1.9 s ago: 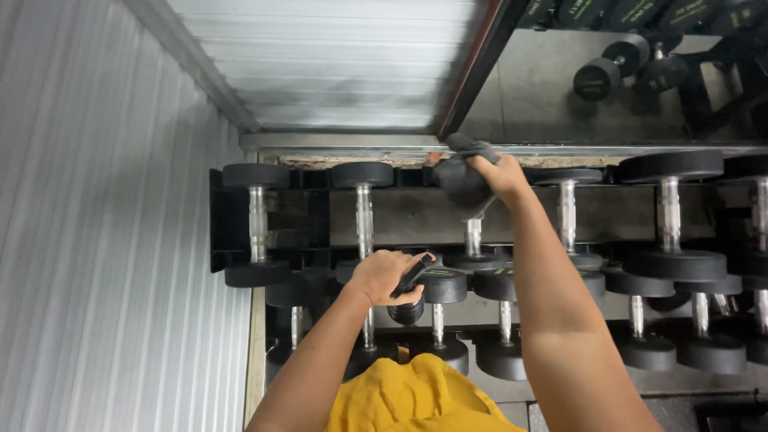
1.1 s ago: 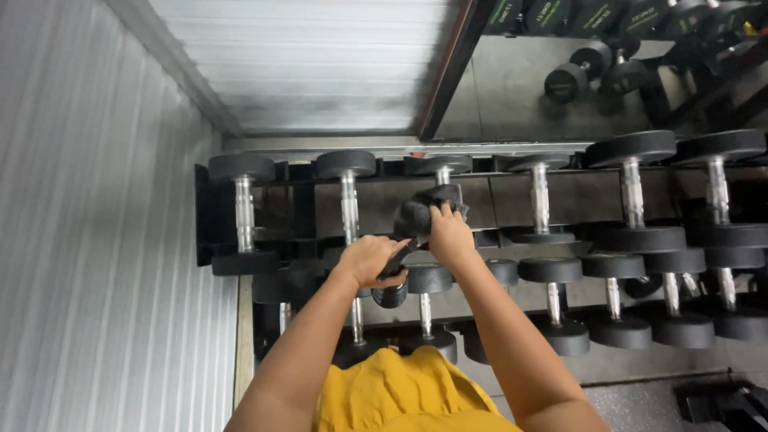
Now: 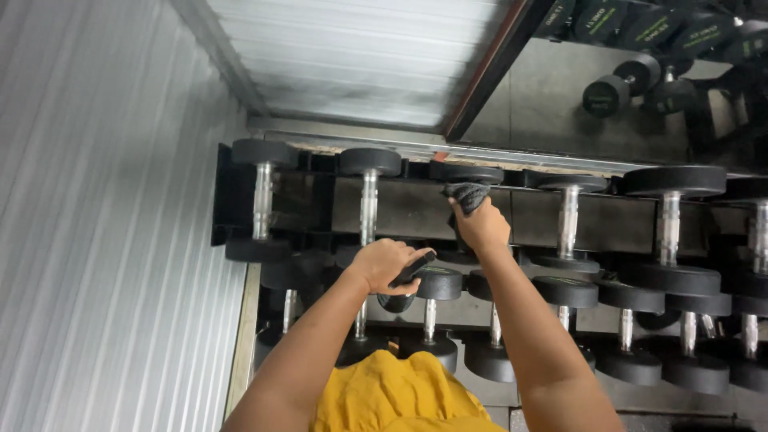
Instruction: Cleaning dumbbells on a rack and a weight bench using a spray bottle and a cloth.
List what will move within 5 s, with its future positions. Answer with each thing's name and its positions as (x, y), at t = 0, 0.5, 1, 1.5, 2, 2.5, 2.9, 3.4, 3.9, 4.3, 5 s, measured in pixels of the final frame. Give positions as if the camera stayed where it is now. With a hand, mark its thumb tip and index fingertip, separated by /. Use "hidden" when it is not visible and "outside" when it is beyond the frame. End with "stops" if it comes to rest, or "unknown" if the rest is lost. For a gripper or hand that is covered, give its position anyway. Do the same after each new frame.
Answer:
black spray bottle: (401, 284) (397, 290) (378, 289) (374, 281) (379, 283) (380, 283) (383, 278) (383, 276) (376, 282) (368, 288) (373, 289)
dark gray cloth: (466, 202) (465, 206) (366, 158) (382, 168) (367, 161) (391, 165) (383, 167) (392, 163) (385, 203) (434, 204) (369, 199)
left hand: (417, 284)/(430, 249) (412, 287)/(427, 255) (395, 281)/(410, 253) (391, 276)/(397, 249) (396, 278)/(401, 250) (397, 280)/(401, 250) (397, 278)/(404, 252) (398, 279)/(403, 244) (395, 280)/(400, 251) (384, 294)/(399, 263) (384, 292)/(391, 266)
right hand: (450, 201)/(479, 206) (463, 227)/(480, 204) (357, 187)/(375, 137) (347, 175)/(335, 154) (355, 189)/(330, 160) (393, 152)/(397, 142) (377, 144)/(392, 141) (407, 140)/(402, 141) (391, 185)/(385, 187) (441, 190)/(438, 184) (350, 192)/(387, 184)

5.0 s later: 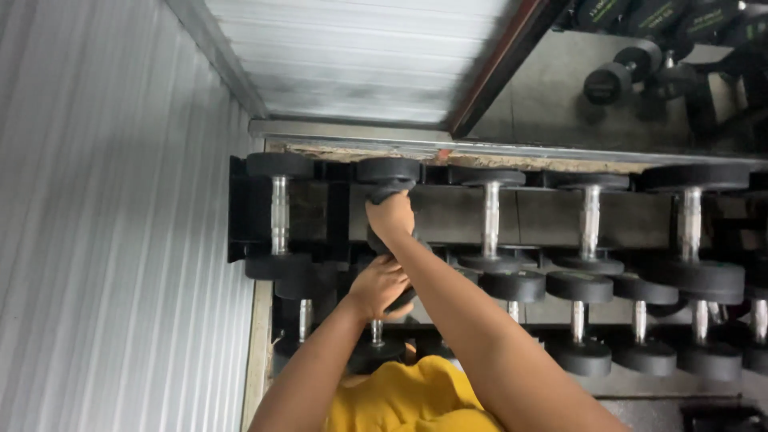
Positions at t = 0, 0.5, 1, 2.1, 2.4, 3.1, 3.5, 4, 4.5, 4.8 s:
black spray bottle: (400, 300) (402, 295) (399, 301) (418, 368) (417, 396) (396, 419) (381, 415) (359, 400) (331, 390) (317, 390)
dark gray cloth: (388, 206) (394, 217) (431, 227) (450, 370) (447, 404) (447, 404) (433, 391) (395, 346) (378, 353) (361, 346)
left hand: (411, 303)/(416, 275) (408, 303)/(421, 272) (406, 309)/(423, 283) (414, 382)/(435, 343) (417, 406)/(431, 376) (399, 431)/(410, 397) (387, 424)/(398, 395) (366, 408)/(375, 385) (336, 393)/(343, 375) (326, 388)/(333, 369)
right hand: (369, 201)/(405, 190) (383, 198)/(376, 210) (424, 235)/(425, 240) (454, 377)/(455, 352) (451, 404)/(451, 381) (461, 402)/(453, 399) (433, 387)/(435, 370) (375, 336)/(383, 342) (358, 364)/(368, 351) (340, 361)/(344, 356)

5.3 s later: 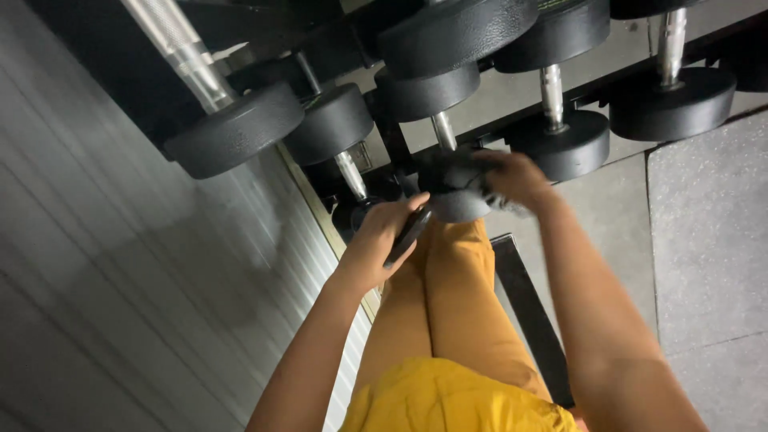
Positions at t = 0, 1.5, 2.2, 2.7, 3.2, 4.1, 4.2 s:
black spray bottle: (406, 234) hidden hidden hidden (420, 168) (313, 283) (312, 288)
dark gray cloth: (466, 179) hidden (416, 61) hidden hidden (393, 213) (389, 210)
left hand: (416, 237)/(424, 201) (440, 164)/(425, 131) (426, 163)/(416, 135) (428, 164)/(422, 139) (432, 171)/(421, 143) (329, 279)/(317, 253) (323, 281)/(313, 254)
right hand: (486, 180)/(475, 160) (451, 82)/(453, 80) (450, 65)/(443, 54) (447, 60)/(440, 51) (429, 120)/(424, 118) (369, 228)/(373, 219) (377, 225)/(380, 216)

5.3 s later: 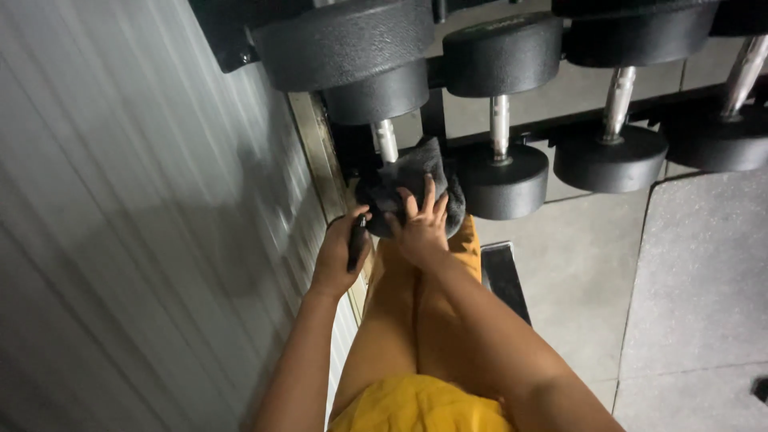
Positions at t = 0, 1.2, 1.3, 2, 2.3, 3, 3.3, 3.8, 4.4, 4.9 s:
black spray bottle: (355, 241) (326, 245) (326, 243) (357, 216) (364, 209) (349, 174) (352, 178) (330, 203) (348, 221) (334, 235)
dark gray cloth: (410, 190) (404, 188) (400, 188) (416, 169) (402, 173) (418, 139) (414, 136) (406, 132) (393, 125) (477, 91)
left hand: (368, 234)/(364, 207) (340, 242)/(326, 211) (337, 239)/(328, 211) (369, 217)/(368, 184) (379, 210)/(374, 171) (363, 180)/(356, 141) (370, 185)/(357, 135) (344, 203)/(331, 172) (368, 222)/(356, 181) (358, 240)/(330, 185)
right hand: (388, 218)/(404, 185) (344, 204)/(346, 184) (350, 218)/(351, 187) (426, 182)/(414, 169) (428, 161)/(411, 148) (403, 93)/(402, 82) (404, 126)/(405, 118) (349, 140)/(347, 129) (403, 157)/(386, 143) (516, 112)/(477, 120)

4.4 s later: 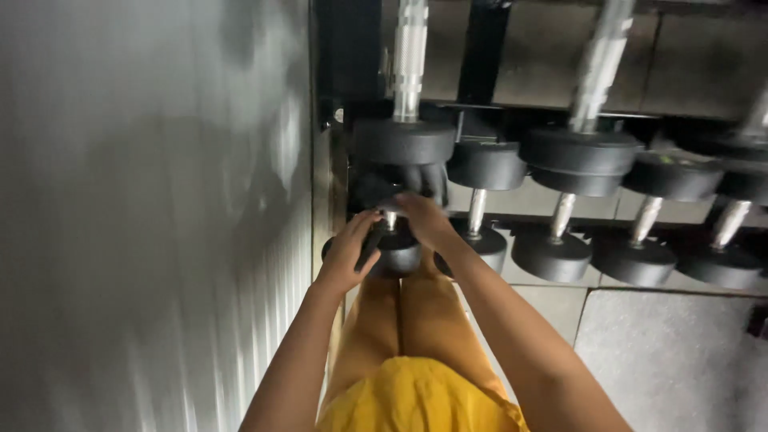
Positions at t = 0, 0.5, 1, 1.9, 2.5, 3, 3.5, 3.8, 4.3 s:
black spray bottle: (364, 246) (376, 243) (385, 206) (403, 219) (487, 307) (571, 388) outside outside outside
dark gray cloth: (408, 186) (485, 178) (430, 135) (441, 197) (524, 330) (625, 406) outside outside outside
left hand: (378, 251)/(379, 218) (390, 251)/(387, 210) (396, 223)/(396, 178) (411, 244)/(413, 193) (477, 328)/(508, 292) (563, 401)/(596, 378) outside outside outside
right hand: (410, 211)/(399, 198) (506, 195)/(480, 196) (441, 122)/(447, 108) (459, 197)/(447, 188) (569, 351)/(556, 323) (678, 429)/(664, 397) outside outside outside

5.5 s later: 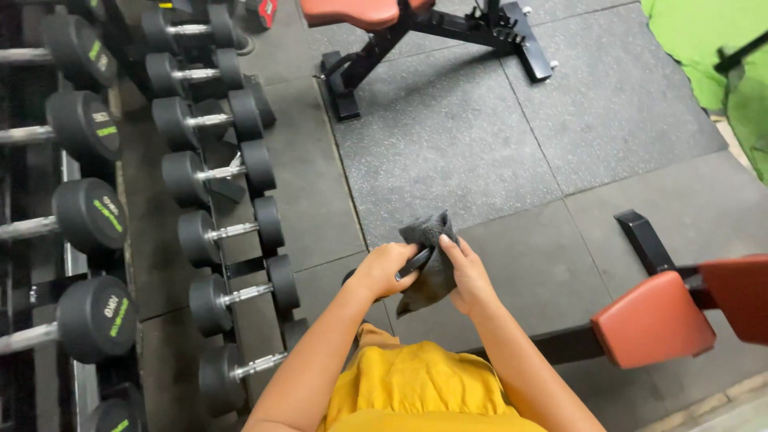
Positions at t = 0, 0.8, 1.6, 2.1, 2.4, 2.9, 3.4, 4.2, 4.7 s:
black spray bottle: (408, 265) (522, 329) (559, 307) (546, 308) (562, 323) (598, 378) (592, 400) (526, 353) (511, 346)
dark gray cloth: (427, 260) (545, 333) (577, 325) (560, 332) (579, 348) (626, 420) (580, 419) (553, 344) (467, 374)
left hand: (415, 272)/(410, 259) (521, 341)/(542, 314) (552, 315)/(587, 309) (535, 313)/(570, 312) (549, 329)/(590, 328) (593, 387)/(625, 372) (594, 412)/(613, 389) (527, 360)/(537, 343) (511, 358)/(523, 338)
right hand: (446, 236)/(434, 236) (583, 324)/(564, 314) (606, 342)/(593, 325) (589, 352)/(576, 332) (614, 375)/(598, 350) outside/(622, 412) outside (526, 347)/(534, 331) (447, 377)/(442, 360)

